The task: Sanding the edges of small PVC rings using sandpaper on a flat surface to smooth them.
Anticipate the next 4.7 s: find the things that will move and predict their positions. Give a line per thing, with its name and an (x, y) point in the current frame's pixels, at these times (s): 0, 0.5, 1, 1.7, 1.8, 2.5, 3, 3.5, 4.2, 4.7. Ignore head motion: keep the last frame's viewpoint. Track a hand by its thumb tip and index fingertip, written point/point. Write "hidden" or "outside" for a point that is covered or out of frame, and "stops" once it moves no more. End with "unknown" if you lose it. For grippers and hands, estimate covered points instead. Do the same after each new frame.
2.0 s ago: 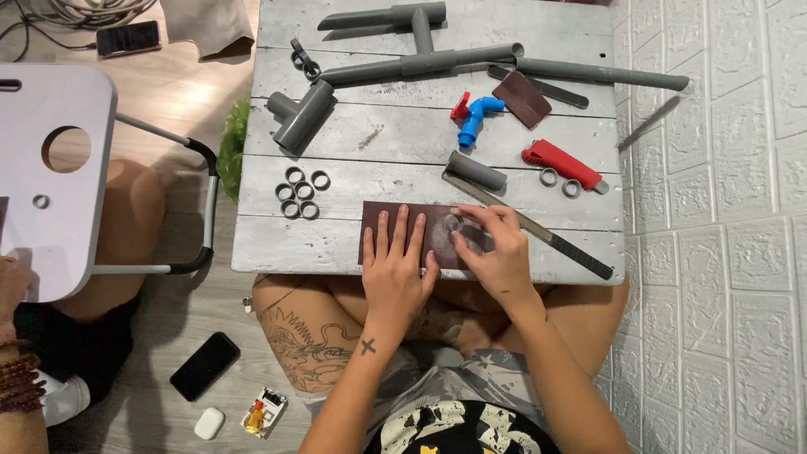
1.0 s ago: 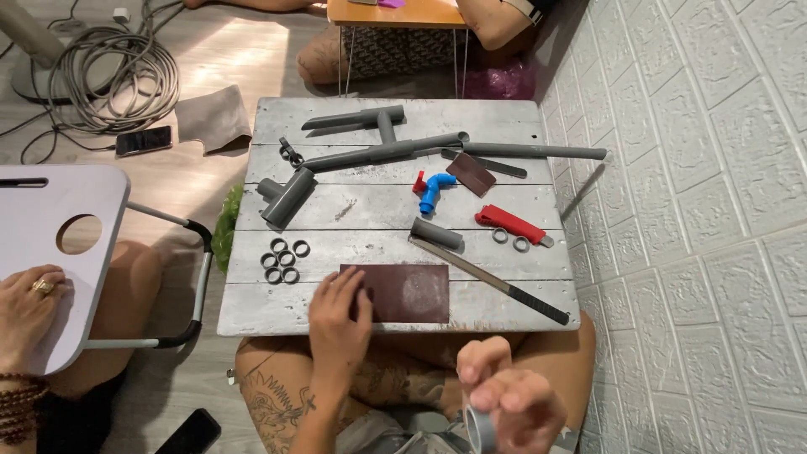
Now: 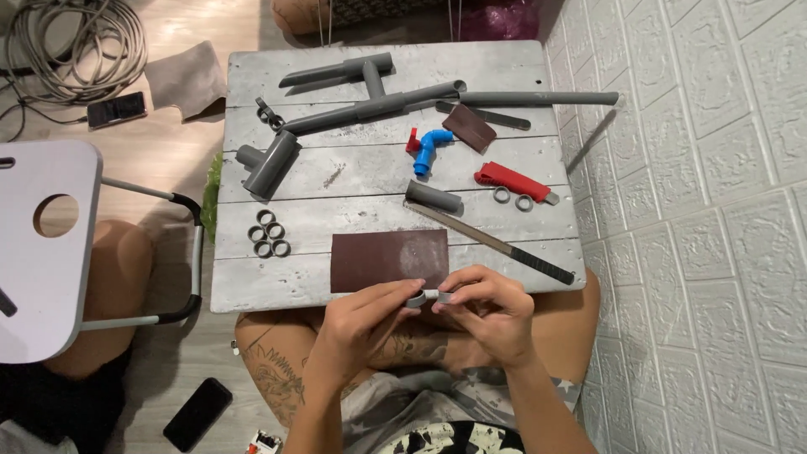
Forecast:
gray PVC ring: (440, 296) (447, 306) (453, 308) (451, 308) (451, 310) hidden hidden (434, 309) (441, 310) (436, 305)
gray PVC ring: (417, 299) (428, 304) (429, 307) (428, 308) (426, 307) (297, 223) stops
gray PVC ring: (281, 248) (281, 248) (281, 248) (281, 248) (281, 248) (280, 247) (348, 276) (413, 311) (416, 311) (408, 308)
left hand: (409, 311)/(416, 286) (418, 318)/(429, 291) (417, 317)/(432, 286) (419, 320)/(424, 298) (418, 320)/(424, 294) (297, 246)/(280, 233) (349, 284)/(348, 281) (403, 320)/(402, 272) (411, 323)/(413, 297) (402, 316)/(399, 309)
right hand: (441, 309)/(454, 306) (445, 319)/(457, 300) (442, 324)/(452, 276) (440, 325)/(447, 291) (437, 326)/(445, 293) (434, 300)/(431, 302) (423, 298)/(423, 299) (426, 311)/(428, 296) (427, 318)/(432, 285) (427, 315)/(436, 285)

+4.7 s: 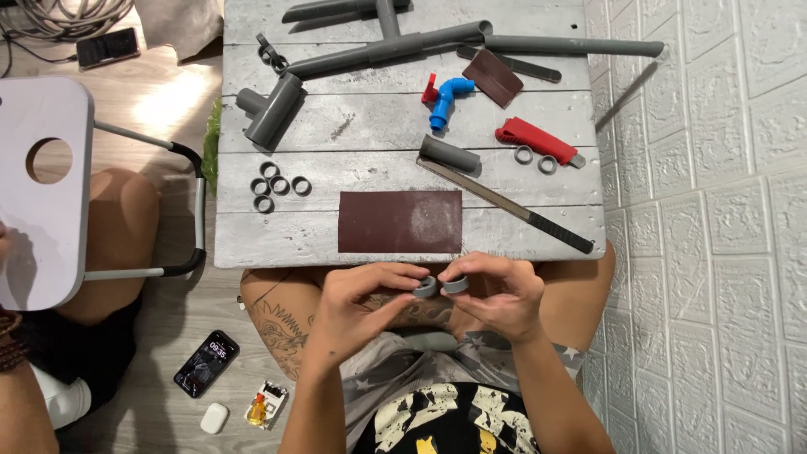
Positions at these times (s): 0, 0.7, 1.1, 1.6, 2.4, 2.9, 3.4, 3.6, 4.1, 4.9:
gray PVC ring: (455, 285) (472, 266) (452, 240) (450, 242) (446, 233) (448, 224) (445, 214) (458, 238) (461, 238) (430, 171)
gray PVC ring: (425, 288) (300, 224) stops
left hand: (418, 296)/(416, 289) (311, 230)/(303, 211) (422, 255)/(412, 219) (421, 242)/(409, 208) (424, 241)/(411, 208) (425, 240)/(413, 209) (425, 240)/(413, 209) (426, 241)/(413, 209) (428, 241)/(415, 211) (429, 198)/(423, 134)
right hand: (444, 294)/(456, 264) (483, 272)/(484, 268) (444, 251)/(446, 244) (448, 247)/(435, 242) (449, 241)/(432, 230) (450, 233)/(431, 220) (449, 225)/(431, 213) (464, 250)/(444, 236) (461, 248)/(446, 237) (446, 171)/(429, 127)

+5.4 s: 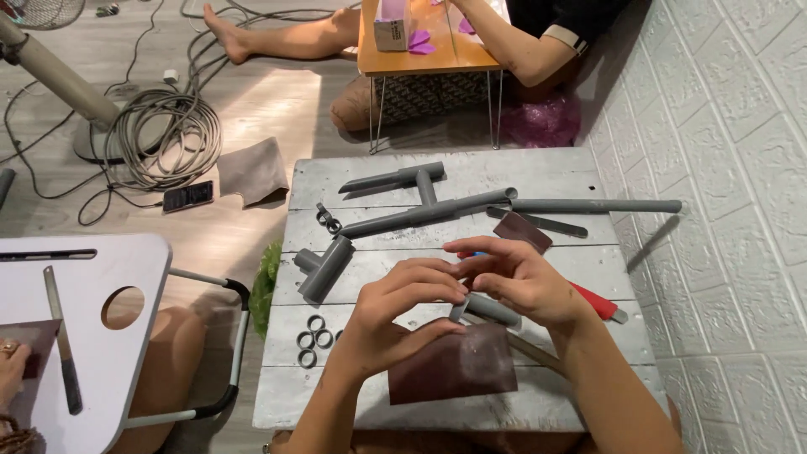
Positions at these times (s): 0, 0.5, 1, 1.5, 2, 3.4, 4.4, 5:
gray PVC ring: (459, 306) (434, 242) (431, 234) (442, 236) (454, 241) (457, 242) (465, 250) (454, 241)
small brown sandpaper piece: (522, 232) (508, 222) (509, 222) (486, 216) (475, 239) (470, 244) (467, 239) (473, 245)
left hand: (463, 335)/(461, 304) (442, 249)/(424, 214) (437, 241)/(421, 201) (449, 244)/(443, 228) (453, 250)/(450, 228) (459, 249)/(453, 233) (466, 256)/(460, 242) (457, 247)/(451, 238)
right hand: (477, 286)/(451, 249) (508, 237)/(518, 220) (519, 243)/(514, 230) (495, 234)/(497, 219) (476, 249)/(483, 238) (474, 251)/(457, 230) (475, 251)/(454, 237) (480, 260)/(464, 234)

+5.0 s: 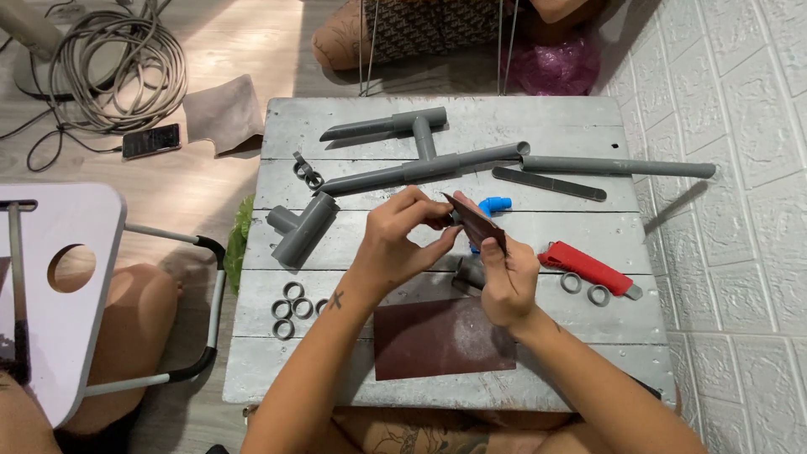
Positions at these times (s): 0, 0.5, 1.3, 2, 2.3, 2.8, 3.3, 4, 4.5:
gray PVC ring: (454, 217) (466, 228) (458, 220) (468, 226) (453, 216) (451, 221) (455, 215) stops
small brown sandpaper piece: (477, 222) (471, 219) (473, 218) (470, 214) (504, 200) (485, 197) (481, 212) (479, 220) (474, 217)
left hand: (458, 223)/(450, 213) (467, 235)/(461, 221) (457, 228)/(454, 214) (468, 234)/(463, 221) (457, 227)/(450, 206) (455, 234)/(448, 211) (455, 225)/(448, 201) (453, 218)/(449, 193) (457, 221)/(454, 197)
right hand: (484, 240)/(466, 209) (490, 229)/(464, 267) (487, 227)/(456, 197) (489, 229)/(464, 256) (520, 221)/(507, 181) (493, 239)/(473, 200) (488, 222)/(473, 195) (480, 220)/(464, 201) (468, 228)/(461, 195)

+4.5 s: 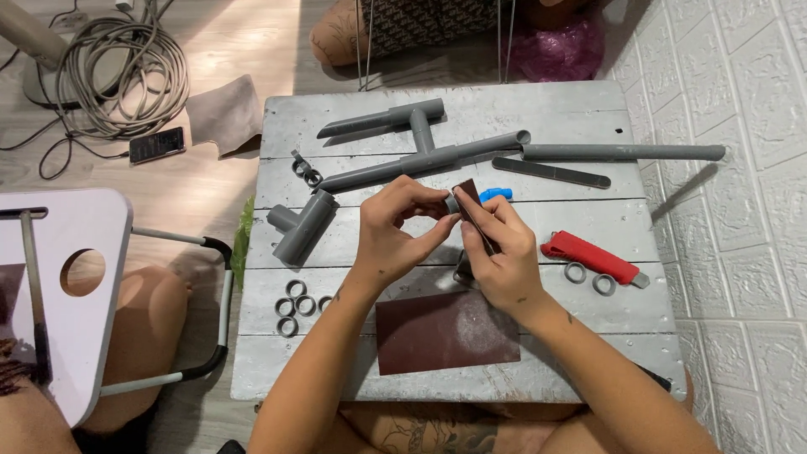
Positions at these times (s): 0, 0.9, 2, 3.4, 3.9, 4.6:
right hand: (465, 220)/(456, 187) (462, 231)/(450, 178) (460, 240)/(445, 174) (463, 228)/(455, 186) (465, 221)/(468, 174) (478, 219)/(470, 174)

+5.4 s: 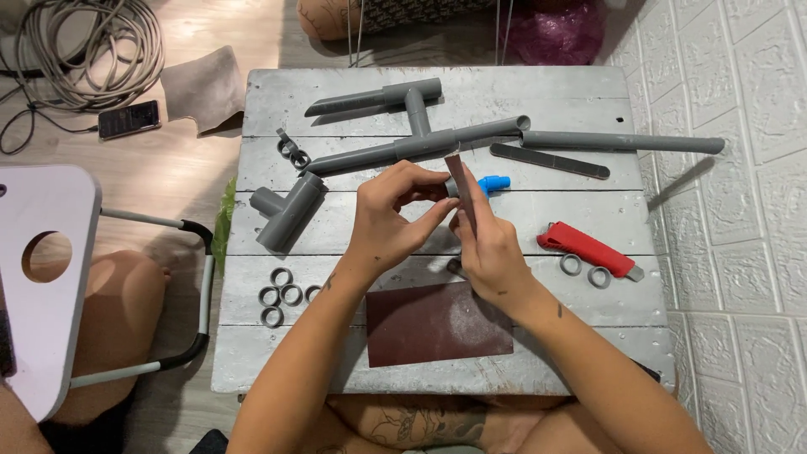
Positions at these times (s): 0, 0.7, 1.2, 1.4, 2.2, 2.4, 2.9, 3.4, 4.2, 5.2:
gray PVC ring: (451, 188) (451, 198) (455, 204) (452, 203) (425, 177) (405, 164) (412, 167) (419, 172) (436, 188) (443, 183)
small brown sandpaper piece: (462, 189) (458, 194) (459, 193) (457, 196) (464, 194) (461, 198) (461, 196) (476, 189) (472, 198) (465, 207)
left hand: (451, 199)/(449, 173) (450, 209)/(449, 187) (452, 213)/(455, 194) (450, 214)/(451, 192) (426, 190)/(415, 153) (412, 177)/(398, 149) (422, 183)/(402, 155) (427, 188)/(409, 159) (444, 205)/(428, 181) (449, 197)/(435, 176)
right hand: (466, 211)/(460, 161) (465, 221)/(452, 165) (464, 219)/(453, 166) (461, 221)/(451, 168) (474, 216)/(463, 159) (470, 221)/(461, 164) (468, 219)/(459, 164) (478, 211)/(477, 158) (474, 221)/(482, 162) (472, 230)/(462, 175)

